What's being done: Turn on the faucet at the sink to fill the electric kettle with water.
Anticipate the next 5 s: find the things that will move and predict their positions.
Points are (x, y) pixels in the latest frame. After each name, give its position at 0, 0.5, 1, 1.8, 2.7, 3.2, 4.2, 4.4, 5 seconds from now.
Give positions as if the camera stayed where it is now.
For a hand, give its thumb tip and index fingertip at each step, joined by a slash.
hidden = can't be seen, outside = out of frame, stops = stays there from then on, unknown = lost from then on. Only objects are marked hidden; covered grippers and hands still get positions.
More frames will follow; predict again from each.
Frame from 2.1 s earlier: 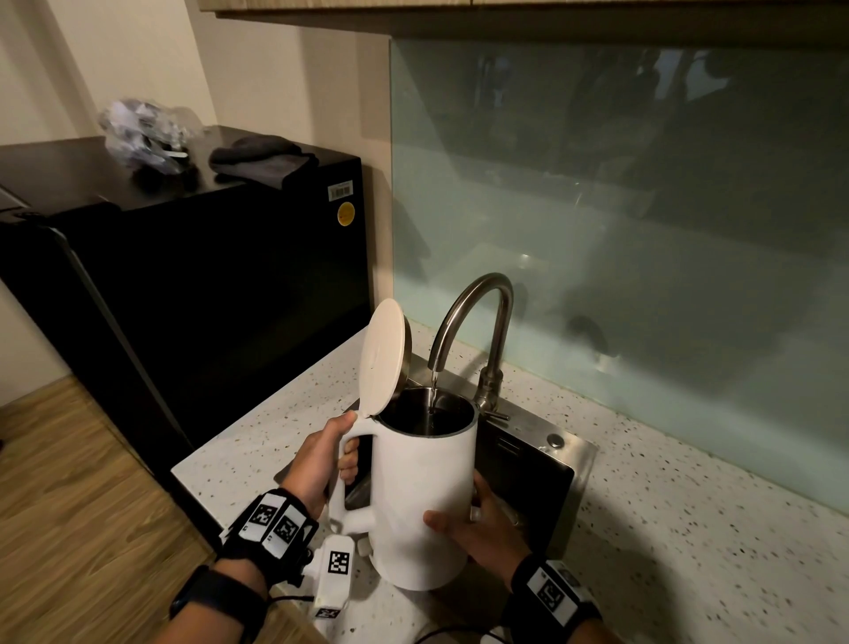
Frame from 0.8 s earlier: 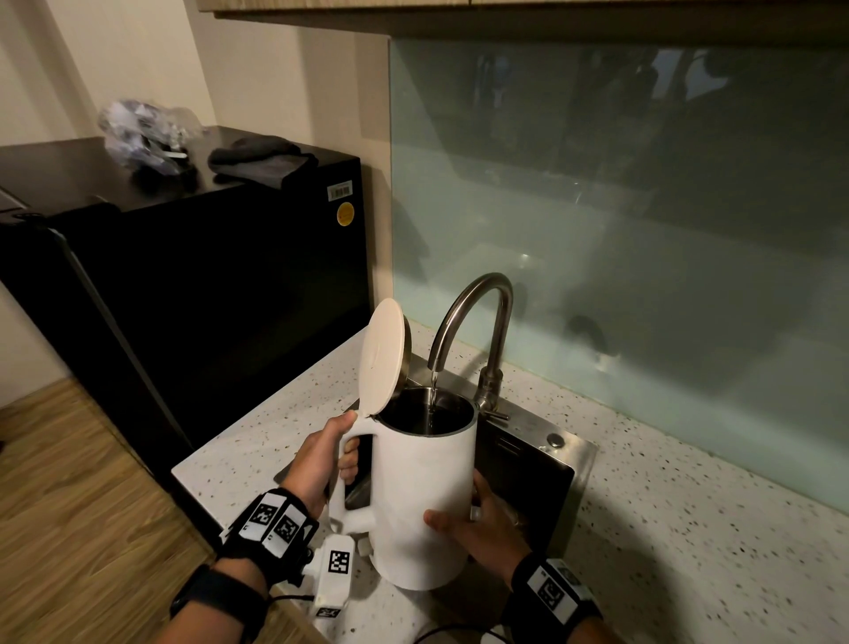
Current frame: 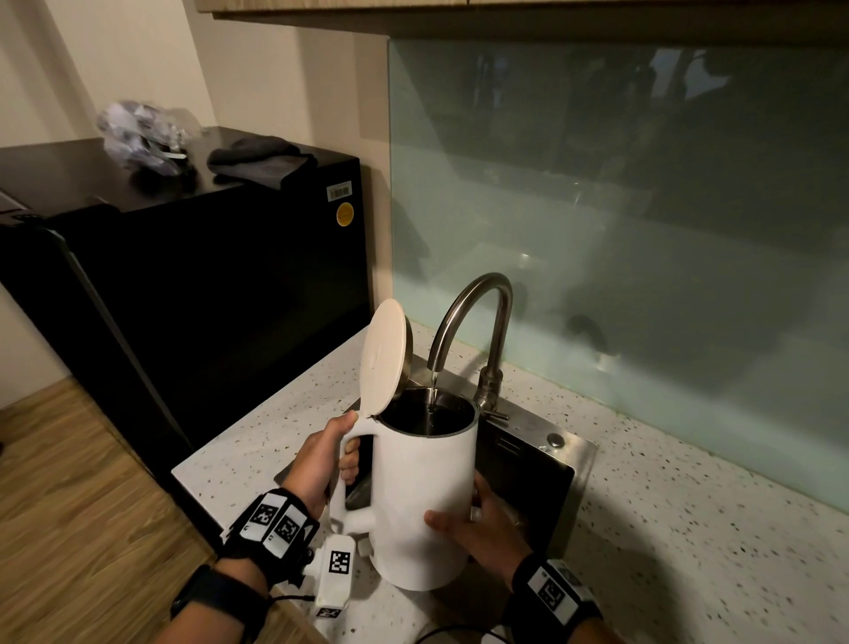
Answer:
right hand: (423, 518)/(455, 466) (426, 520)/(455, 465) (426, 519)/(453, 464) (427, 522)/(456, 466) (425, 520)/(455, 465) (424, 520)/(455, 465) (426, 517)/(454, 465) (427, 516)/(452, 467) (487, 436)/(499, 425)

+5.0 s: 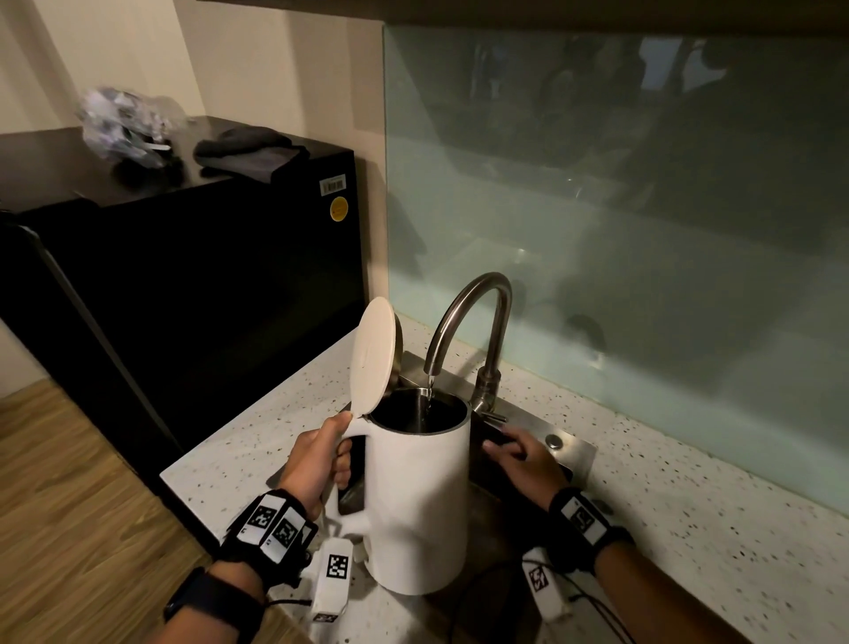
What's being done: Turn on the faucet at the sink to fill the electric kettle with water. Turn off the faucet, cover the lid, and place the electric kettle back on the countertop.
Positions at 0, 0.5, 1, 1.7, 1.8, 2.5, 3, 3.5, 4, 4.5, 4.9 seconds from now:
white electric kettle: (415, 491) (415, 489) (412, 491) (440, 503) (477, 522) outside outside hidden outside outside outside
white hinged kettle lid: (374, 356) (370, 359) (365, 363) (379, 351) (425, 353) outside hidden hidden outside outside outside
metal faucet lever: (494, 416) (491, 413) (494, 410) (539, 457) (552, 471) outside hidden hidden hidden hidden hidden
left hand: (348, 417)/(345, 451) (343, 419)/(342, 452) (342, 422)/(339, 455) (348, 431)/(350, 470) (381, 436)/(382, 475) outside outside outside outside outside outside
right hand: (485, 440)/(497, 428) (505, 416)/(502, 421) (509, 406)/(506, 400) (614, 518)/(603, 480) (601, 543)/(590, 458) unknown

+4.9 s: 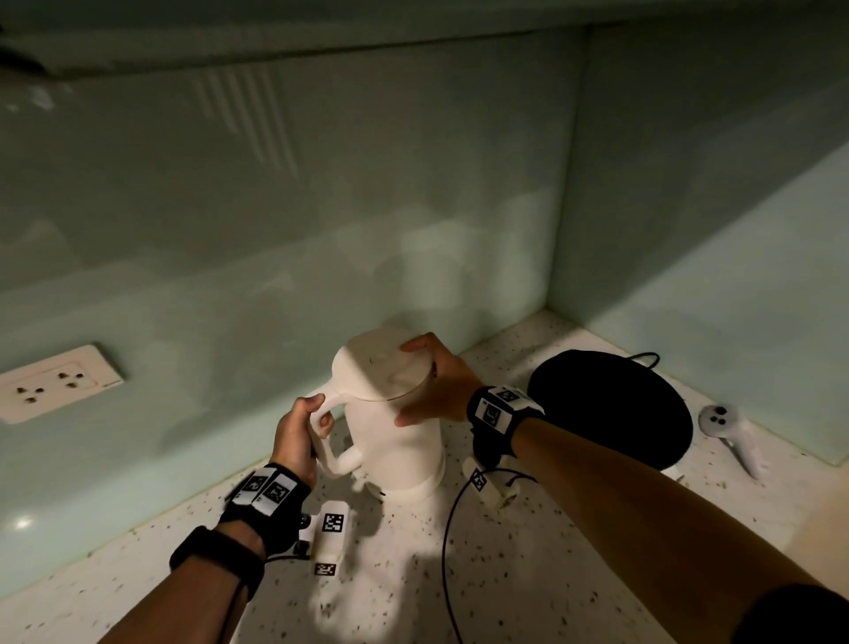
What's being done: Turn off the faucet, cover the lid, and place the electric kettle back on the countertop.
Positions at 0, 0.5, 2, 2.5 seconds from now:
white electric kettle: (391, 416) (388, 426) (395, 455) (400, 463)
white hinged kettle lid: (383, 364) (381, 376) (389, 389) (397, 396)
left hand: (319, 401)/(318, 421) (328, 418)/(331, 432) (364, 429)/(373, 402) (389, 441)/(393, 411)
right hand: (400, 420)/(406, 354) (403, 435)/(401, 363) (435, 497)/(451, 450) (475, 474)/(480, 480)

